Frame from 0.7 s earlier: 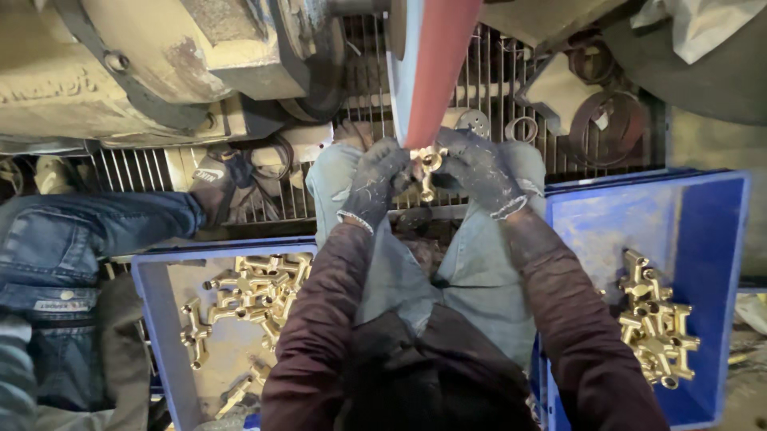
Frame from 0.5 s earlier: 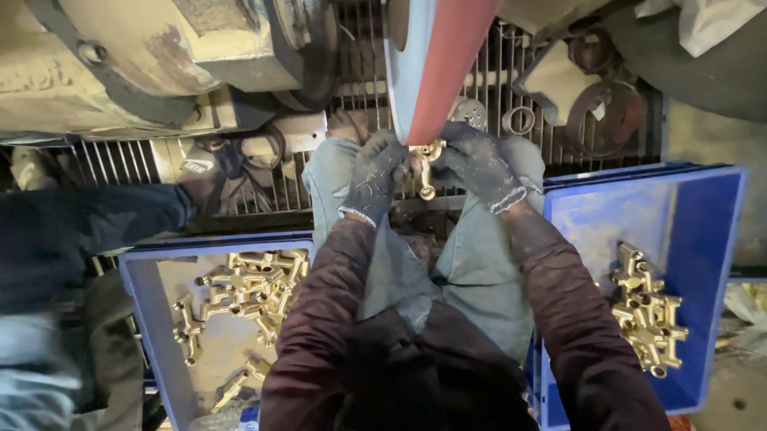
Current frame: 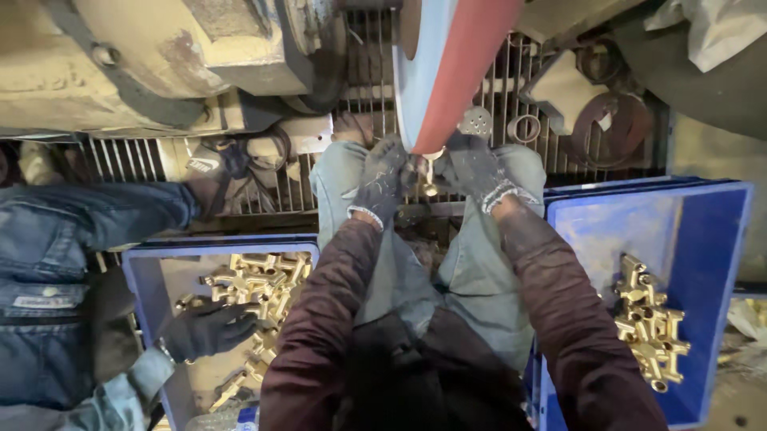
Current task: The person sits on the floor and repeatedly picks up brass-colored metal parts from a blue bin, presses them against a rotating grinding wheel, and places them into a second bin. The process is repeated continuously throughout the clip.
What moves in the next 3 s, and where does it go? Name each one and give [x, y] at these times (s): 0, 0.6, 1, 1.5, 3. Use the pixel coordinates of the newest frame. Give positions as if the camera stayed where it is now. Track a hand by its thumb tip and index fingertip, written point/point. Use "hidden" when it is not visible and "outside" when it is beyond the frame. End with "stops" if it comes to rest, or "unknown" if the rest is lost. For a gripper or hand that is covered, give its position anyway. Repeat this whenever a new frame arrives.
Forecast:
brass faucet body fitting: [429, 162] [452, 190] [331, 224] [269, 271] hidden
left hand: [405, 146]/[409, 152] [361, 204]/[366, 191] [293, 248]/[290, 232] [251, 305]/[258, 286] [399, 184]/[403, 168]
right hand: [453, 151]/[451, 140] [480, 159]/[464, 149] [396, 178]/[387, 188] [406, 207]/[397, 189] [568, 248]/[576, 244]

